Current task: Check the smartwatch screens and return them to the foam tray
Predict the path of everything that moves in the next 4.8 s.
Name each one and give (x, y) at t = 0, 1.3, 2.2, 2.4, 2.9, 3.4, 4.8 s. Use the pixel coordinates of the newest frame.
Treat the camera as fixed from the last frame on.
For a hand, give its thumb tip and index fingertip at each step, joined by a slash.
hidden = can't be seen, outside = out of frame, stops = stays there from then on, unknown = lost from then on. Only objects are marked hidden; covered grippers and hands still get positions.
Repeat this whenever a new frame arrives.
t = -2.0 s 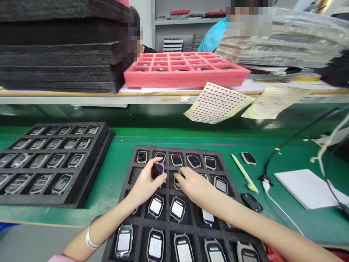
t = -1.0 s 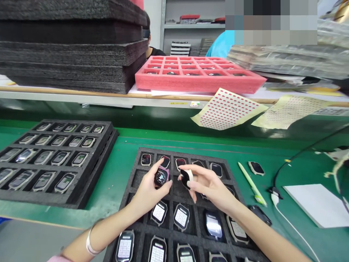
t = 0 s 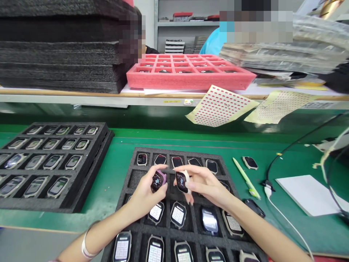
purple smartwatch: (158, 180) (155, 178) (162, 176) (162, 177) (156, 176) (147, 178) (136, 179)
silver smartwatch: (182, 181) (184, 180) (185, 177) (185, 177) (181, 182) hidden (176, 186)
silver smartwatch: hidden hidden hidden hidden hidden (158, 183) (171, 163)
left hand: (165, 184)/(167, 167) (162, 181)/(164, 164) (162, 177)/(166, 164) (162, 177)/(166, 164) (160, 178)/(160, 160) (152, 175)/(154, 163) (151, 153)/(153, 153)
right hand: (186, 183)/(174, 169) (187, 182)/(176, 168) (185, 175)/(176, 160) (184, 175)/(176, 160) (181, 194)/(172, 172) (159, 186)/(155, 183) (175, 164)/(167, 153)

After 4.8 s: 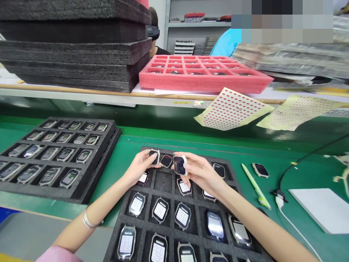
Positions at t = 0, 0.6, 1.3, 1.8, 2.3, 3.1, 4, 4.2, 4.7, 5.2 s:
silver smartwatch: (179, 164) (177, 170) (177, 171) (177, 172) (178, 172) (177, 170) (179, 172) (178, 174) (161, 195) (161, 195)
silver smartwatch: (154, 157) (153, 162) (154, 165) (153, 165) (153, 165) (153, 164) (157, 166) (156, 164) (150, 157) (154, 165)
silver smartwatch: (166, 161) (166, 161) (166, 161) (166, 161) (166, 161) (166, 161) (166, 161) (166, 161) (165, 161) (166, 169)
left hand: (159, 153)/(161, 154) (162, 164)/(159, 149) (159, 168)/(161, 154) (159, 168)/(161, 154) (158, 167)/(160, 153) (161, 169)/(160, 154) (159, 166)/(161, 156) (158, 165)/(159, 155) (153, 160)/(151, 150) (161, 170)/(158, 156)
right hand: (184, 165)/(175, 154) (181, 170)/(171, 157) (181, 171)/(171, 159) (180, 172)/(171, 161) (180, 173)/(170, 161) (181, 170)/(170, 158) (177, 172)/(172, 158) (175, 176)/(170, 159) (166, 162)/(164, 159) (160, 172)/(159, 167)

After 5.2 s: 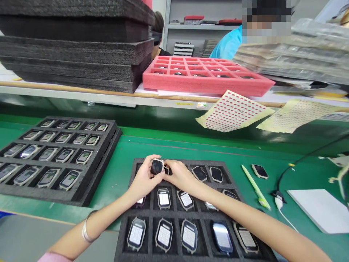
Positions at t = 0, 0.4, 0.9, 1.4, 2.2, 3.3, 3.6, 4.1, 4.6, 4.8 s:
silver smartwatch: (167, 170) (178, 159) (179, 160) (180, 168) (179, 171) (178, 172) (177, 168) (179, 169) (178, 171) (171, 169)
right hand: (162, 173)/(161, 169) (174, 157)/(174, 157) (181, 162)/(175, 149) (184, 166)/(173, 157) (181, 172)/(170, 160) (181, 172)/(169, 159) (181, 167)/(170, 159) (179, 167)/(171, 155) (175, 171)/(170, 158) (169, 180)/(165, 157)

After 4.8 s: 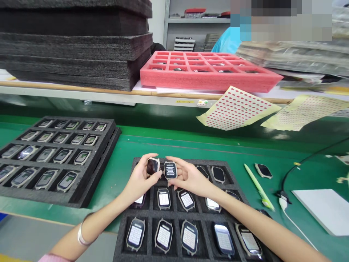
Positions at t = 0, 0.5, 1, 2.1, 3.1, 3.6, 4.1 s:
right hand: (168, 181)/(165, 157) (177, 169)/(178, 171) (180, 173)/(179, 169) (182, 172)/(171, 155) (179, 176)/(168, 162) (179, 176)/(168, 162) (180, 173)/(170, 160)

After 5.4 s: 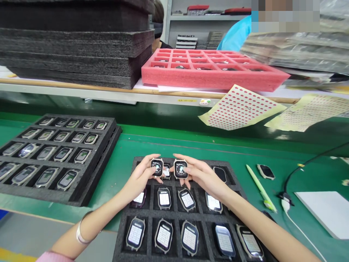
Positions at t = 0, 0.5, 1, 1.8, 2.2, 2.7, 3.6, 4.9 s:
silver smartwatch: (156, 167) (158, 168) (156, 167) (154, 170) (164, 170) (165, 169) (167, 172) (165, 172)
silver smartwatch: (181, 169) (182, 170) (182, 173) (182, 176) stops
silver smartwatch: hidden hidden hidden (201, 174) (195, 161) (187, 167) (188, 174) (188, 179)
left hand: (157, 166)/(161, 155) (158, 167)/(162, 156) (159, 167)/(160, 155) (160, 175)/(162, 161) (170, 173)/(173, 156) (173, 171)/(172, 157) (174, 176)/(174, 160) (172, 174)/(172, 156)
right hand: (182, 167)/(174, 153) (181, 169)/(174, 155) (182, 182)/(177, 163) (199, 176)/(201, 176) (202, 157)/(190, 146) (195, 164)/(183, 152) (196, 172)/(183, 160) (194, 177)/(181, 166)

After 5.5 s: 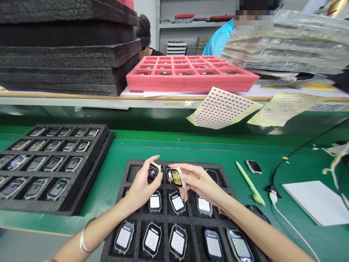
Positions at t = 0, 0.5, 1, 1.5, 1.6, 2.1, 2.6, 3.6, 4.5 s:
silver smartwatch: (177, 178) (177, 178) (180, 176) (181, 175) (181, 176) (184, 174) (195, 177) hidden hidden
silver smartwatch: (212, 175) (212, 175) (212, 175) (212, 175) (212, 175) (212, 175) (211, 177) (187, 167) (183, 176)
left hand: (160, 173)/(160, 157) (159, 173)/(159, 158) (158, 168)/(162, 161) (159, 170)/(163, 162) (159, 170)/(163, 162) (160, 176)/(163, 161) (165, 170)/(165, 163) (158, 168)/(160, 157) (160, 179)/(163, 164)
right hand: (180, 174)/(169, 166) (181, 174)/(170, 165) (181, 170)/(172, 164) (181, 172)/(173, 162) (181, 172)/(173, 162) (181, 183)/(178, 160) (209, 175)/(208, 173) (190, 167)/(181, 155) (188, 177)/(176, 163)

